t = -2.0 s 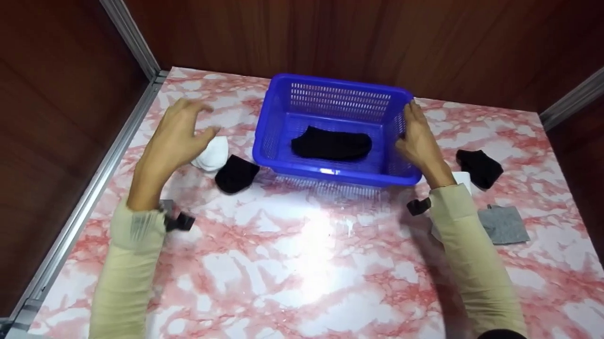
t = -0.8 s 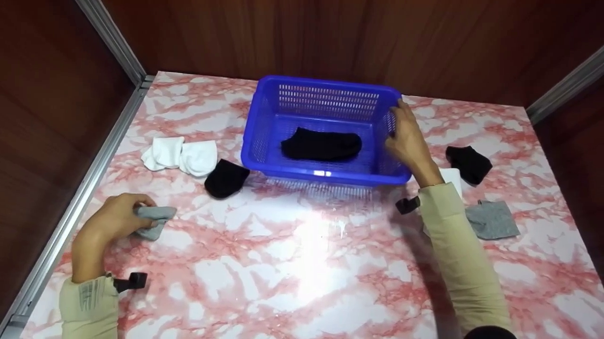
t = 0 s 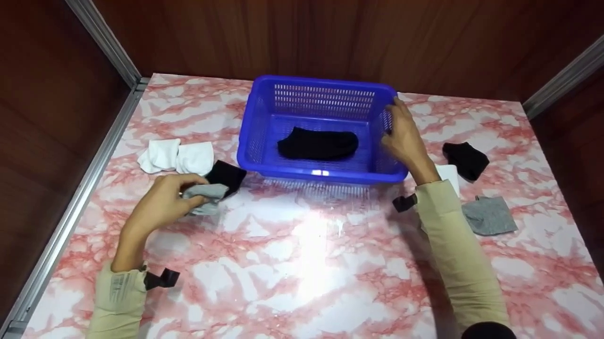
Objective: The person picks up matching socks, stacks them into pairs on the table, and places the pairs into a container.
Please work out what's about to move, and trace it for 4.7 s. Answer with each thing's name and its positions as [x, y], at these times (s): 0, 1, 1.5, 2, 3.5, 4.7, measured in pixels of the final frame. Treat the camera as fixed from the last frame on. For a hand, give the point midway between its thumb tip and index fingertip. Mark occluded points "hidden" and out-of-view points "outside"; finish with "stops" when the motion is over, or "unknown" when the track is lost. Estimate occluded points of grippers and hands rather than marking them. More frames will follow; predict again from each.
gray ankle sock: [206, 197] [298, 219] [312, 236] [309, 232] [320, 232] [322, 222]
left hand: [214, 191] [304, 212] [315, 218] [306, 228] [304, 223] [293, 220]
right hand: [391, 115] [362, 163] [329, 219] [322, 246] [356, 232] [364, 228]

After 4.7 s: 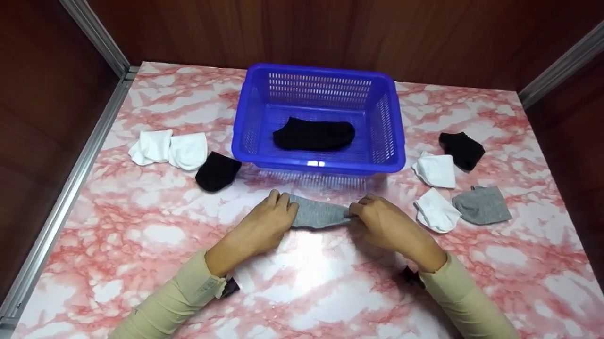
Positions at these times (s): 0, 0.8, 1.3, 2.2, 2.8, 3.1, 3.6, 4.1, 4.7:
gray ankle sock: [482, 205] [482, 205] [482, 205] [482, 205] [482, 205] [482, 205] [466, 206] [464, 200] [470, 199]
left hand: [290, 212] [291, 192] [291, 204] [289, 190] [289, 145] [280, 115] [269, 92] [259, 92] [258, 93]
right hand: [361, 219] [355, 206] [356, 214] [373, 203] [420, 186] [450, 183] [478, 184] [477, 198] [480, 194]

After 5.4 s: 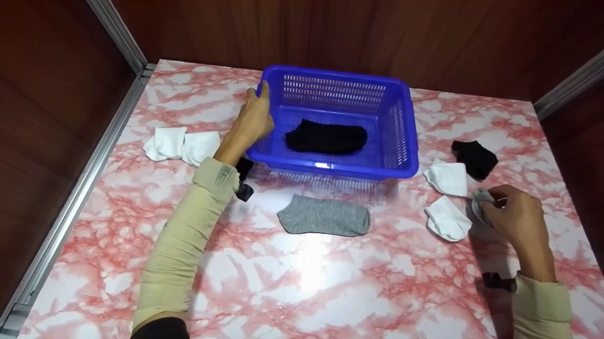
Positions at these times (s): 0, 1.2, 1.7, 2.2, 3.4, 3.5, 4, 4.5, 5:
gray ankle sock: [480, 205] [400, 214] [359, 232] [336, 242] [343, 228] [338, 226] [325, 239] [325, 240] [327, 212]
left hand: [270, 94] [271, 93] [274, 83] [332, 161] [330, 219] [325, 214] [311, 216] [304, 227] [303, 193]
right hand: [487, 193] [408, 199] [365, 216] [343, 229] [367, 236] [375, 223] [370, 242] [373, 239] [377, 219]

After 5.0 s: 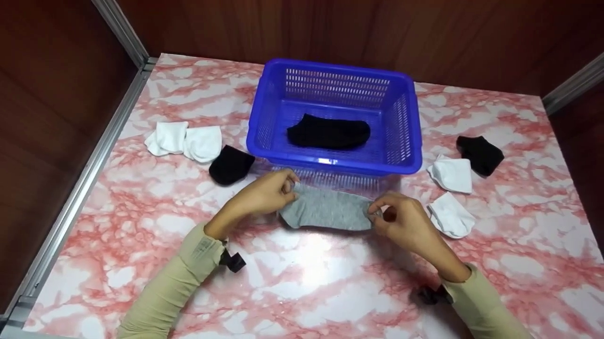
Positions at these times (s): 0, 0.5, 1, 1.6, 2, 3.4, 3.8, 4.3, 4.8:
gray ankle sock: [330, 206] [330, 206] [330, 206] [323, 213] [321, 212] [322, 208] [321, 201] [326, 182] [325, 162]
gray ankle sock: [327, 209] [326, 210] [328, 209] [327, 212] [327, 211] [328, 209] [333, 198] [337, 177] [335, 157]
left hand: [304, 189] [301, 196] [300, 199] [304, 201] [303, 195] [305, 194] [308, 182] [310, 159] [309, 136]
right hand: [379, 215] [375, 209] [374, 201] [373, 207] [373, 204] [377, 202] [387, 192] [394, 172] [392, 153]

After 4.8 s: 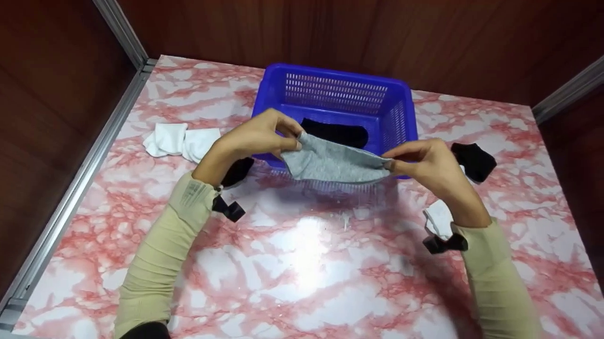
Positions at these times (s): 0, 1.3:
gray ankle sock: [335, 163] [327, 117]
gray ankle sock: [335, 161] [327, 115]
left hand: [309, 140] [304, 102]
right hand: [390, 158] [373, 107]

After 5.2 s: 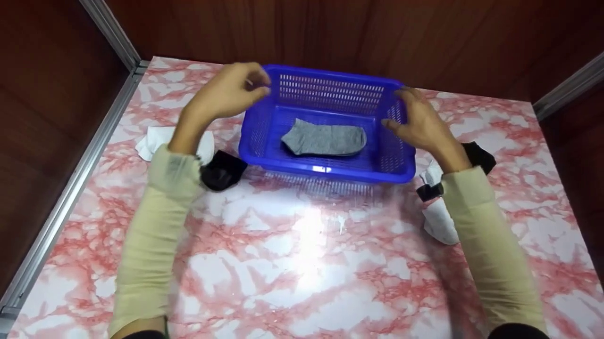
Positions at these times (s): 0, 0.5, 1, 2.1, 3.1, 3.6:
black ankle sock: [223, 171] [223, 171] [227, 172] [232, 184] [286, 212] [313, 224]
left hand: [274, 85] [234, 114] [235, 157] [246, 173] [301, 203] [326, 218]

